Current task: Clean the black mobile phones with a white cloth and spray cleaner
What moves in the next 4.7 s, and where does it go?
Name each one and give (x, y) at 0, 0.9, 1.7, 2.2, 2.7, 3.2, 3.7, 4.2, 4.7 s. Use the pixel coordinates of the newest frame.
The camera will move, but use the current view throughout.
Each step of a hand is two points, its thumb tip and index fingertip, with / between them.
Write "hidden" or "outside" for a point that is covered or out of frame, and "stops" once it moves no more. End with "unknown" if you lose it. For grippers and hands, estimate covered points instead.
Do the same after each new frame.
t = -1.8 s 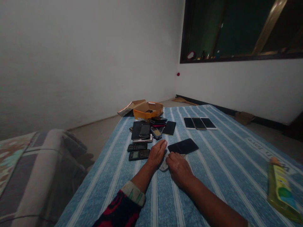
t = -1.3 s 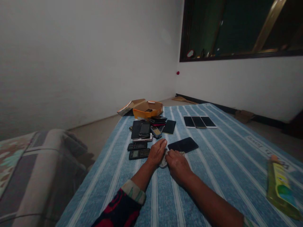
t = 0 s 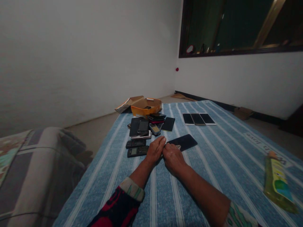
white cloth: (164, 153) (166, 146) (167, 143) (176, 147) (171, 155) (171, 155) (171, 155) (170, 153) (169, 151)
left hand: (165, 138)/(167, 140) (165, 138)/(168, 140) (165, 138)/(168, 140) (165, 138)/(168, 139) (168, 144)/(167, 139) (168, 148)/(169, 142) (168, 149)/(168, 142) (166, 149)/(167, 143) (164, 149)/(169, 142)
right hand: (166, 152)/(162, 150) (171, 146)/(167, 146) (171, 144)/(168, 144) (183, 149)/(179, 148) (179, 157)/(173, 154) (179, 158)/(172, 152) (179, 159)/(172, 152) (177, 157)/(172, 149) (173, 155)/(170, 148)

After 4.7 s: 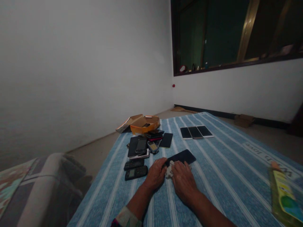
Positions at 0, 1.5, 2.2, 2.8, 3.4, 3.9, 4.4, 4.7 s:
white cloth: (169, 170) (168, 175) (167, 176) (167, 175) (168, 177) (168, 177) (172, 174) (170, 174)
right hand: (174, 174)/(170, 166) (175, 179)/(167, 170) (174, 178)/(167, 167) (175, 179)/(167, 167) (174, 179)/(167, 167) (175, 180)/(168, 170) (181, 178)/(172, 171) (178, 179)/(170, 170)

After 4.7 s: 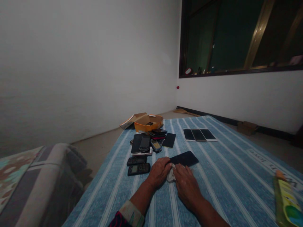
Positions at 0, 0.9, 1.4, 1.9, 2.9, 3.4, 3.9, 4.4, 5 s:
white cloth: (171, 173) (171, 169) (172, 166) (172, 165) (178, 157) (171, 162) (183, 156) (176, 158) (169, 162)
right hand: (180, 179)/(172, 170) (177, 173)/(170, 164) (177, 170)/(171, 163) (176, 169)/(170, 163) (183, 160)/(178, 157) (174, 164)/(168, 160) (188, 159)/(183, 156) (181, 160)/(176, 158) (171, 166)/(165, 162)

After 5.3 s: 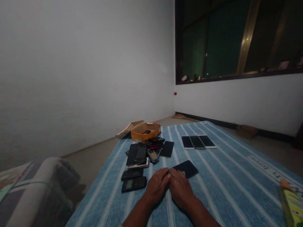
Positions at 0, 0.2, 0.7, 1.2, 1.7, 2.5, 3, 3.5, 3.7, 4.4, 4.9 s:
white cloth: (170, 174) (172, 172) (170, 172) (175, 172) (177, 171) (173, 182) (177, 179) (173, 182) (172, 182) (174, 179) (174, 179)
right hand: (170, 178)/(165, 176) (176, 174)/(171, 172) (172, 178)/(166, 176) (179, 176)/(175, 171) (183, 177)/(177, 171) (182, 187)/(175, 179) (185, 185)/(179, 177) (182, 188)/(175, 178) (181, 189)/(173, 179) (183, 186)/(176, 176) (182, 186)/(176, 177)

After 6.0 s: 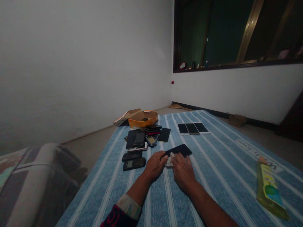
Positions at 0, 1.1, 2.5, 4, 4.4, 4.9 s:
white cloth: (169, 160) (181, 148) (171, 158) (169, 161) (168, 161) hidden
right hand: (175, 165)/(171, 157) (184, 150)/(182, 149) (176, 163)/(172, 157) (174, 165)/(169, 159) (173, 165)/(168, 158) (164, 161)/(160, 154)

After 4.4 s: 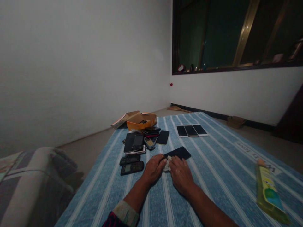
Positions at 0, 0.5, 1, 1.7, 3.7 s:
white cloth: (168, 164) hidden hidden (162, 161) hidden
left hand: (166, 160)/(167, 162) (163, 158)/(165, 156) stops
right hand: (173, 168)/(168, 161) (163, 165)/(159, 157) (161, 166)/(157, 158) (165, 166)/(159, 159) unknown

